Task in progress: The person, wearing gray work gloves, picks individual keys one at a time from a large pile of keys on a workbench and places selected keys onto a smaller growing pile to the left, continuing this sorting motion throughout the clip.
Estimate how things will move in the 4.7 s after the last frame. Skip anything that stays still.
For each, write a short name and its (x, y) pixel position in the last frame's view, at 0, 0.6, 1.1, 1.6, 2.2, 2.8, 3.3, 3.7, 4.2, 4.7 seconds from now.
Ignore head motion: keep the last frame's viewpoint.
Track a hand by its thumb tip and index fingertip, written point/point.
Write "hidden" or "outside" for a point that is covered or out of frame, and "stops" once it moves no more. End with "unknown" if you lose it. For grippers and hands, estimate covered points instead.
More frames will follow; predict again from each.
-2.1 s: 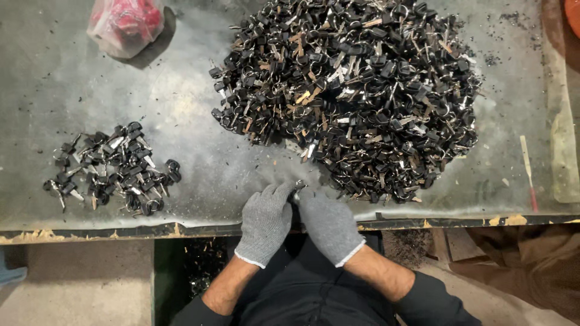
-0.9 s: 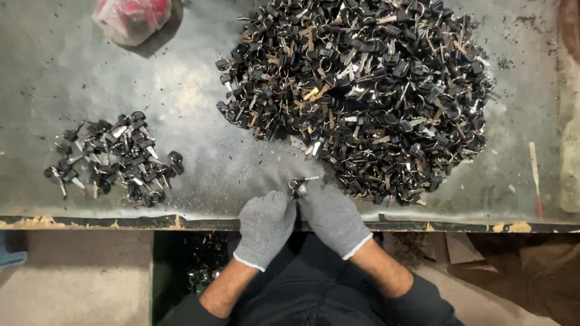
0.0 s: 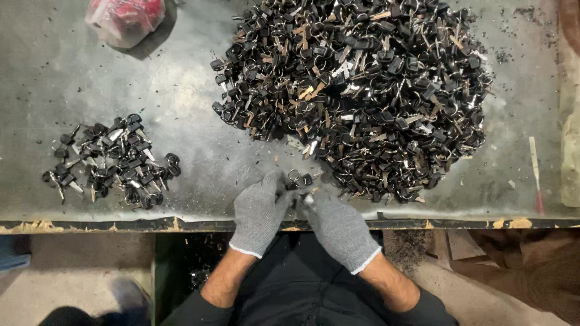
small metal hand tool: (308, 199) (305, 188) (306, 187) (302, 188) (303, 188) (297, 192) (300, 196) (302, 191) (299, 190) (304, 186)
left hand: (291, 196)/(282, 184) (288, 192)/(286, 186) (288, 193)/(287, 179) (288, 196)/(291, 188) (287, 196)/(290, 182) (284, 198)/(287, 180) (289, 201)/(284, 198) (291, 200)/(286, 200) (284, 198)/(286, 192) (286, 195)/(283, 192)
right hand: (309, 212)/(316, 200) (318, 193)/(321, 179) (306, 200)/(318, 180) (312, 194)/(317, 190) (305, 198)/(314, 190) (298, 204)/(306, 192) (310, 203)/(314, 198) (308, 197)/(317, 188) (307, 194)/(310, 167) (301, 201)/(312, 187)

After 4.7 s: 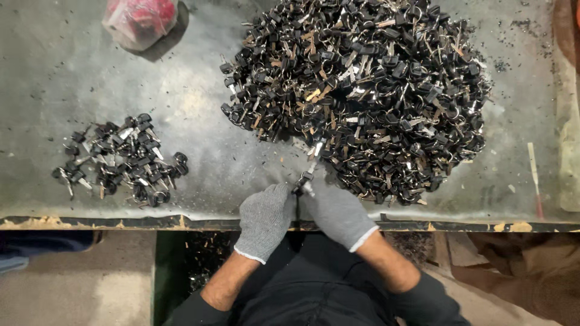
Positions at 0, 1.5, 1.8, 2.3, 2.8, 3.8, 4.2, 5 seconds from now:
black-headed keys on a ring: (304, 179) (293, 176) (294, 180) (294, 173) (292, 173) (297, 174) (298, 190) (298, 179)
small metal hand tool: (308, 188) (307, 195) (299, 192) (298, 188) (298, 185) (308, 181) (302, 201) (301, 199)
left hand: (291, 197)/(288, 194) (292, 192)/(281, 183) (286, 197)/(284, 191) (281, 193)/(285, 184) (288, 192)/(286, 184) (283, 199)/(285, 182) (288, 199)/(282, 199) (297, 187)/(295, 172)
right hand: (305, 203)/(316, 190) (306, 209)/(313, 175) (301, 203)/(307, 176) (305, 197)/(304, 187) (304, 195)/(309, 181) (304, 189)/(316, 181) (305, 211)/(313, 200) (306, 205)/(312, 203)

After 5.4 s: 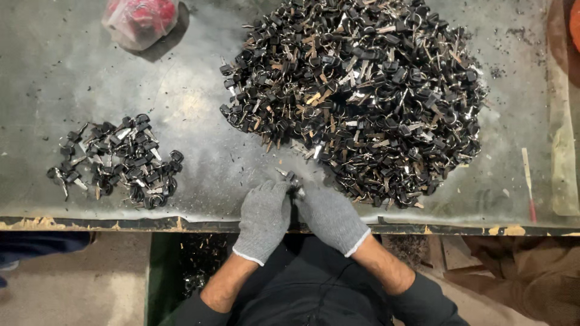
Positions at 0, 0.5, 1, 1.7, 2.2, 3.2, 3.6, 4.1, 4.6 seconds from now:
black-headed keys on a ring: (293, 179) (293, 179) (298, 177) (300, 189) (263, 180) (183, 163) stops
small metal hand tool: (300, 193) (310, 187) (296, 200) (298, 199) (299, 198) (302, 192) (306, 189) (312, 184) (306, 191)
left hand: (286, 198)/(287, 186) (287, 199)/(289, 187) (286, 197)/(290, 180) (287, 202)/(284, 198) (257, 180)/(250, 176) (288, 196)/(290, 186) (287, 194)/(293, 183) (292, 194)/(290, 184) (291, 196)/(291, 187)
right hand: (300, 203)/(309, 193) (304, 198)/(314, 187) (306, 203)/(312, 200) (304, 212)/(313, 208) (297, 210)/(298, 183) (299, 199)/(310, 191) (309, 193)/(310, 188) (307, 193)/(313, 179) (308, 199)/(321, 179)

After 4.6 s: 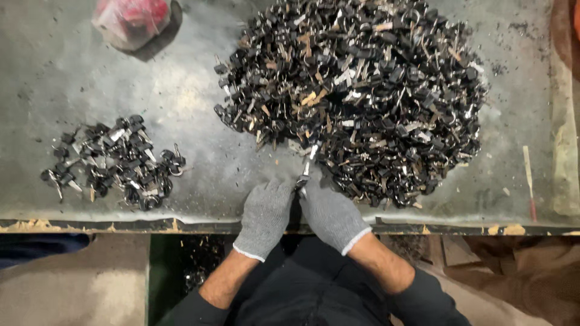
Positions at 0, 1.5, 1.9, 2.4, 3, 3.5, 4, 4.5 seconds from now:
small metal hand tool: (304, 191) (294, 197) (298, 197) (303, 198) (305, 194) (289, 222) (309, 198) (306, 190)
left hand: (289, 197)/(289, 188) (282, 203)/(291, 186) (285, 204)/(297, 189) (287, 203)/(295, 185) (287, 200)/(295, 180) (306, 185)/(308, 172) (293, 198)/(289, 186) (286, 197)/(289, 178)
right hand: (305, 199)/(319, 179) (302, 205)/(315, 179) (308, 205)/(309, 199) (295, 204)/(311, 172) (299, 202)/(308, 197) (290, 229)/(296, 223) (306, 207)/(314, 190) (307, 201)/(315, 189)

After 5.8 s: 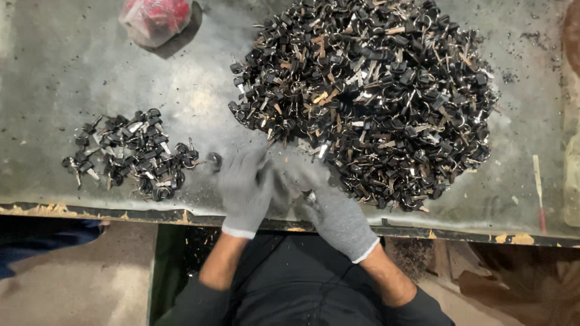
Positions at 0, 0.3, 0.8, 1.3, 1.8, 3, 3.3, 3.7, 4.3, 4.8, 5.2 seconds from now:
black-headed keys on a ring: (212, 162) (201, 157) stops
black-headed keys on a ring: hidden hidden hidden (308, 184) (305, 179) (307, 175) (306, 176) (304, 176) (313, 175) (314, 166) (316, 172)
small metal hand tool: (310, 197) (311, 200) (304, 204) (316, 194) (315, 196) (315, 185) (321, 184) (313, 184) hidden hidden hidden
left hand: (267, 164)/(263, 151) (275, 134)/(274, 122) (285, 162)/(280, 147) (298, 198)/(301, 183) (301, 198)/(296, 174) (299, 186)/(301, 181) (301, 189)/(302, 180) (298, 193)/(302, 184) (298, 190)/(298, 187) (296, 186)/(301, 175) (302, 187)/(300, 181)
right hand: (306, 207)/(317, 189) (302, 206)/(314, 186) (307, 216)/(315, 203) (312, 206)/(319, 189) (313, 207)/(323, 193) (313, 195)/(323, 194) (320, 194)/(330, 183) (319, 189)/(328, 187) (323, 194)/(326, 179) (319, 190)/(324, 180) (323, 191)/(329, 174)

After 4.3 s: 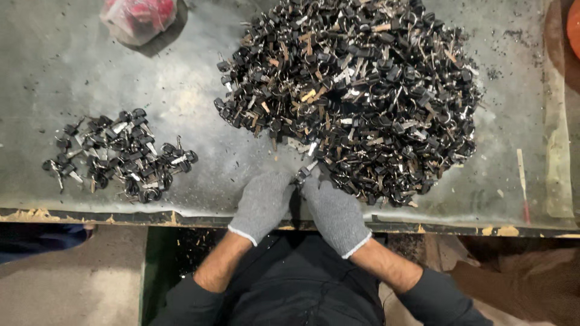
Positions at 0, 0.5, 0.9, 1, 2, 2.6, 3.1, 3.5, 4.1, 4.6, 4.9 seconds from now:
black-headed keys on a ring: (304, 173) (304, 164) (306, 170) (305, 170) (300, 170) (300, 170) (297, 180) (294, 184) (301, 185) stops
small metal hand tool: hidden hidden hidden hidden (305, 181) (303, 191) (302, 192) (307, 189) (314, 194) (301, 210) (311, 194)
left hand: (289, 189)/(288, 186) (287, 185)/(291, 174) (293, 186)/(290, 180) (290, 186)/(287, 180) (288, 190)/(284, 162) (287, 192)/(286, 188) (289, 198)/(287, 197) (294, 202)/(282, 206) (283, 198)/(286, 182) (290, 185)/(294, 162) (298, 189)/(297, 170)
right hand: (313, 192)/(317, 177) (310, 188)/(315, 178) (313, 190)/(319, 172) (313, 183)/(317, 173) (311, 188)/(319, 179) (304, 200)/(313, 175) (296, 207)/(304, 197) (310, 201)/(308, 192) (310, 203)/(319, 197) (303, 224)/(309, 209) (316, 209)/(322, 208)

